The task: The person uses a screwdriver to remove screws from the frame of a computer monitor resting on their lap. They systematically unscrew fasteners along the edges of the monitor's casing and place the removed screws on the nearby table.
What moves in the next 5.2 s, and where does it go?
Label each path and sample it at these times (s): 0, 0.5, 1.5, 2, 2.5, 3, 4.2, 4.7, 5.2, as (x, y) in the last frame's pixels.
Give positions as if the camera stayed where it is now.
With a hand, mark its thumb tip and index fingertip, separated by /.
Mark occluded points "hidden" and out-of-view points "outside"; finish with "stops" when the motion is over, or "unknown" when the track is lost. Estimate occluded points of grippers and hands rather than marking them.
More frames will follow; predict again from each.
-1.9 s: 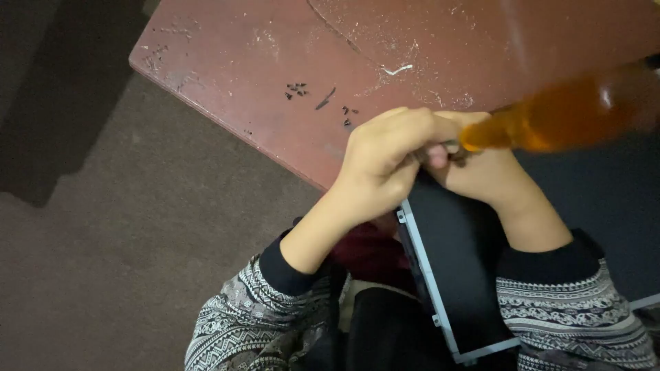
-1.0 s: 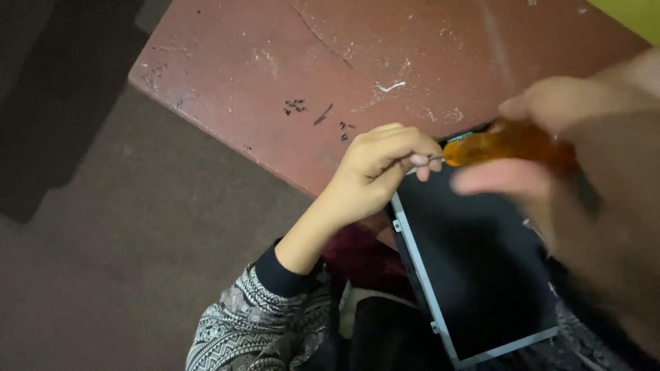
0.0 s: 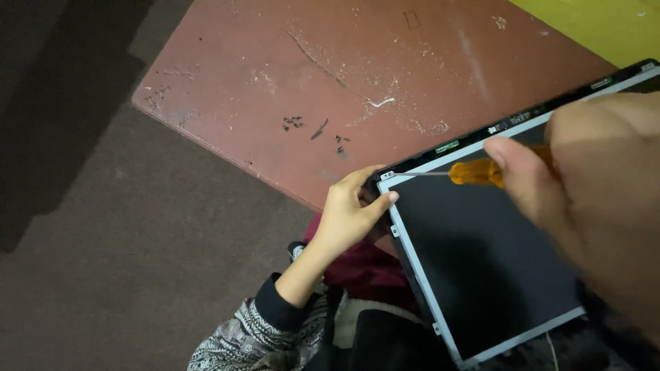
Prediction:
orange-handled screwdriver: (476, 173) outside (567, 117) (502, 173) (481, 227) (461, 173) (550, 203) (549, 201) (547, 228)
opened computer monitor: (521, 237) (540, 216) (545, 229) (550, 196) (537, 197) (552, 229) (534, 210) (534, 210) (500, 193)
small black screw: hidden hidden hidden hidden hidden hidden (365, 155) (368, 167) (368, 204)
left hand: (395, 193)/(387, 169) (391, 201)/(389, 188) (477, 347)/(468, 344) (418, 172)/(399, 144) (409, 219)/(388, 196) (412, 257)/(395, 248) (362, 156)/(362, 149) (364, 169)/(363, 164) (344, 204)/(359, 195)
right hand: (501, 141)/(570, 152) outside (565, 144)/(563, 133) (524, 193)/(505, 176) (501, 256)/(506, 231) (500, 200)/(486, 173) outside/(620, 202) outside/(616, 205) (509, 225)/(508, 206)

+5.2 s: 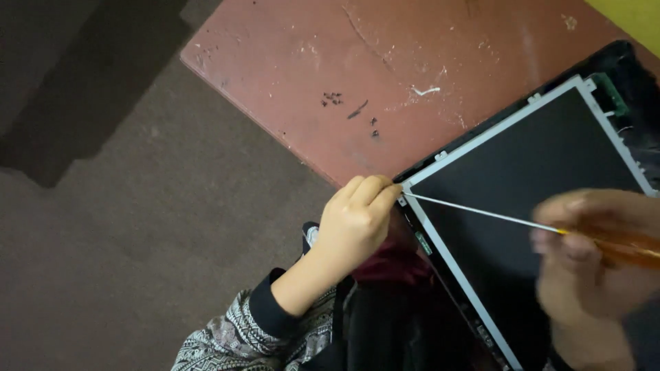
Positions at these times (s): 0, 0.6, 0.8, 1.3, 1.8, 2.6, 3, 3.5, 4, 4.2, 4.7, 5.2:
orange-handled screwdriver: (603, 245) (568, 208) (561, 208) (523, 203) (508, 211) (498, 223) (487, 224) (469, 225) (471, 209) (462, 189) (457, 202) (471, 238)
opened computer monitor: (552, 201) (590, 236) (589, 235) (584, 246) (583, 251) (582, 205) (583, 209) (592, 236) (604, 245) (611, 250) (643, 241) (643, 241)
left hand: (378, 190)/(395, 183) (403, 196)/(409, 188) (404, 199)/(409, 190) (403, 201)/(410, 190) (403, 205)/(399, 185) (409, 204)/(404, 197) (401, 198)/(406, 196) (399, 195)/(413, 197) (417, 198)/(412, 197) (402, 189)/(413, 193) (416, 206)/(417, 189) (405, 189)/(414, 206)
right hand: (559, 236)/(560, 216) (496, 198)/(477, 203) (489, 196)/(474, 205) (450, 208)/(448, 197) (450, 202)/(441, 211) (422, 201)/(452, 220) (445, 188)/(468, 188) (408, 210)/(420, 207) (411, 195)/(441, 215) (413, 200)/(416, 200) (408, 199)/(443, 217) (419, 214)/(410, 211)

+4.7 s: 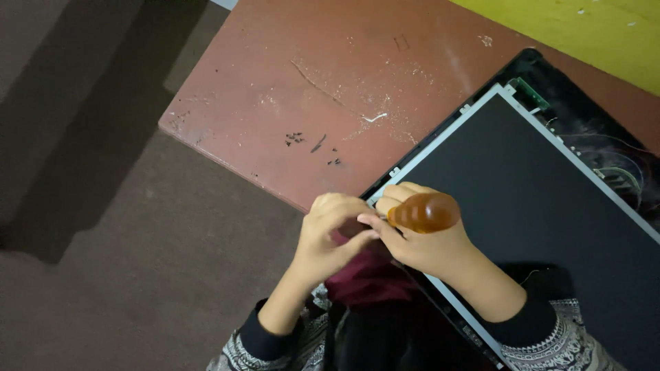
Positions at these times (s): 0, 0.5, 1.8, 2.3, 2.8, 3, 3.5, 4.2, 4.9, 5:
orange-handled screwdriver: (410, 214) (423, 244) (363, 229) (381, 236) (378, 221) (385, 253) (416, 225) (398, 217) (423, 205) (402, 179)
left hand: (376, 223)/(373, 208) (367, 210)/(377, 224) (347, 220)/(368, 220) (391, 237)/(390, 210) (354, 199)/(385, 181) (370, 261)/(376, 212) (396, 206)/(417, 231) (376, 193)/(410, 210) (399, 192)/(410, 223) (383, 183)/(405, 189)
right hand: (368, 219)/(401, 230) (376, 230)/(367, 229) (373, 229)/(363, 218) (374, 214)/(376, 225) (381, 228)/(387, 232) (382, 238)/(388, 239) (366, 241)/(393, 229) (383, 209)/(400, 202) (392, 220)/(406, 219) (372, 225)/(389, 226)

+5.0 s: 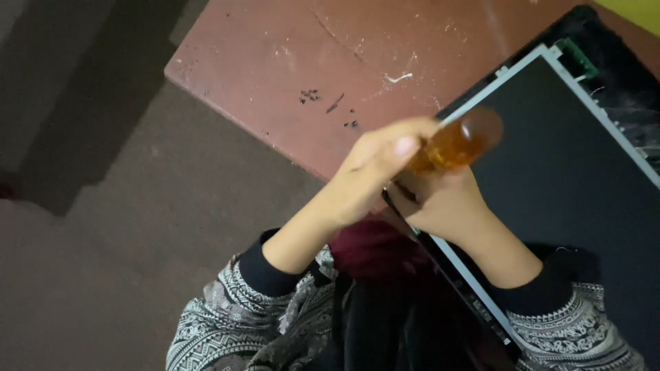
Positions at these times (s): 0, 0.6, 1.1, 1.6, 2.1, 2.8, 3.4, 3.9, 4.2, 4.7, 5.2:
orange-handled screwdriver: (435, 153) (461, 165) (589, 164) (593, 157) (610, 193) outside (646, 182) (567, 244) (569, 236) (613, 200) (527, 174)
opened computer monitor: (567, 201) (567, 201) (567, 201) (567, 201) (567, 201) (585, 204) (581, 199) stops
small black screw: hidden hidden hidden hidden hidden hidden hidden (389, 187) (388, 187) (403, 180) (410, 193)
left hand: (429, 151)/(450, 160) (394, 124)/(418, 138) (349, 135)/(346, 127) (366, 149)/(366, 154) (355, 161)/(359, 151) (391, 194)/(393, 195) (376, 190)/(378, 188) (376, 183)/(385, 188) (378, 181)/(386, 187) (356, 181)/(374, 163) (324, 184)/(348, 166)
right hand: (392, 202)/(409, 204) (397, 177)/(416, 195) (455, 139)/(440, 141) (458, 127)/(451, 127) (473, 128)/(466, 136) (531, 87)/(526, 95) (489, 138)/(480, 146) (423, 194)/(413, 186) (422, 192)/(413, 190) (447, 178)/(442, 187) (418, 179)/(430, 200)

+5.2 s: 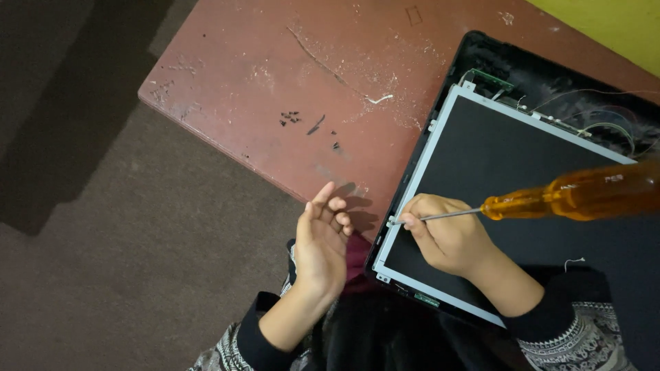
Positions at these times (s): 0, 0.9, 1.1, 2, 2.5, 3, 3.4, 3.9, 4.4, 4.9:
orange-handled screwdriver: (510, 205) (447, 247) (446, 241) (406, 311) (430, 293) (465, 181) (444, 192) (468, 192) (477, 216) (425, 214)
left hand: (306, 207)/(331, 187) (354, 214)/(360, 206) (425, 268)/(413, 242) (393, 231)/(417, 236) (427, 250)/(429, 246) (422, 225)/(428, 215) (417, 222)/(420, 220) (425, 239)/(427, 217) (435, 256)/(435, 236) (416, 228)/(417, 241)
right hand: (402, 208)/(414, 229) (381, 234)/(410, 235) (403, 224)/(423, 235) (405, 236)/(405, 239) (404, 245)/(420, 239) (404, 221)/(403, 222) (400, 221)/(418, 225) (402, 224)/(417, 229) (401, 232)/(402, 221) (410, 223)/(408, 230)

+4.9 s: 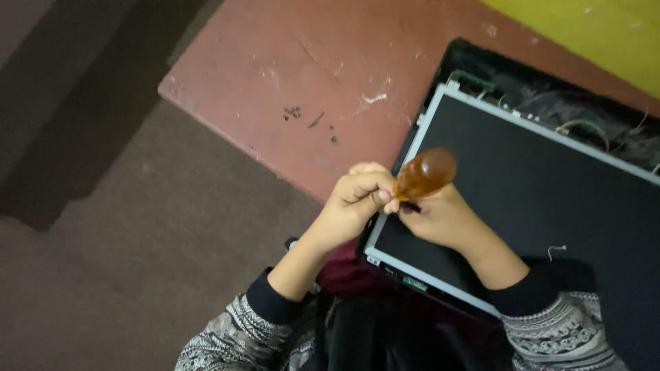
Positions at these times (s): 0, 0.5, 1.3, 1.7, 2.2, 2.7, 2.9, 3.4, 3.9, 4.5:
orange-handled screwdriver: (410, 184) (423, 179) (435, 177) (404, 221) (445, 166) (465, 200) (425, 215) (574, 223) (636, 125) (590, 149)
opened computer monitor: (536, 201) (536, 201) (536, 201) (536, 201) (536, 201) (536, 201) (536, 201) (536, 201) (536, 201) (542, 218)
left hand: (399, 190)/(401, 204) (444, 211)/(409, 111) (411, 170)/(439, 169) (391, 190)/(434, 221) (413, 156)/(427, 199) (439, 194)/(456, 184) (423, 170)/(430, 203) (324, 131)/(327, 125) (347, 135)/(348, 132) (410, 255)/(418, 256)
right hand: (399, 199)/(396, 204) (385, 202)/(384, 199) (415, 203)/(424, 204) (386, 204)/(392, 226) (404, 211)/(410, 223) (406, 213)/(408, 188) (389, 208)/(383, 192) (417, 176)/(412, 191) (477, 142)/(471, 139) (438, 158)/(435, 160)

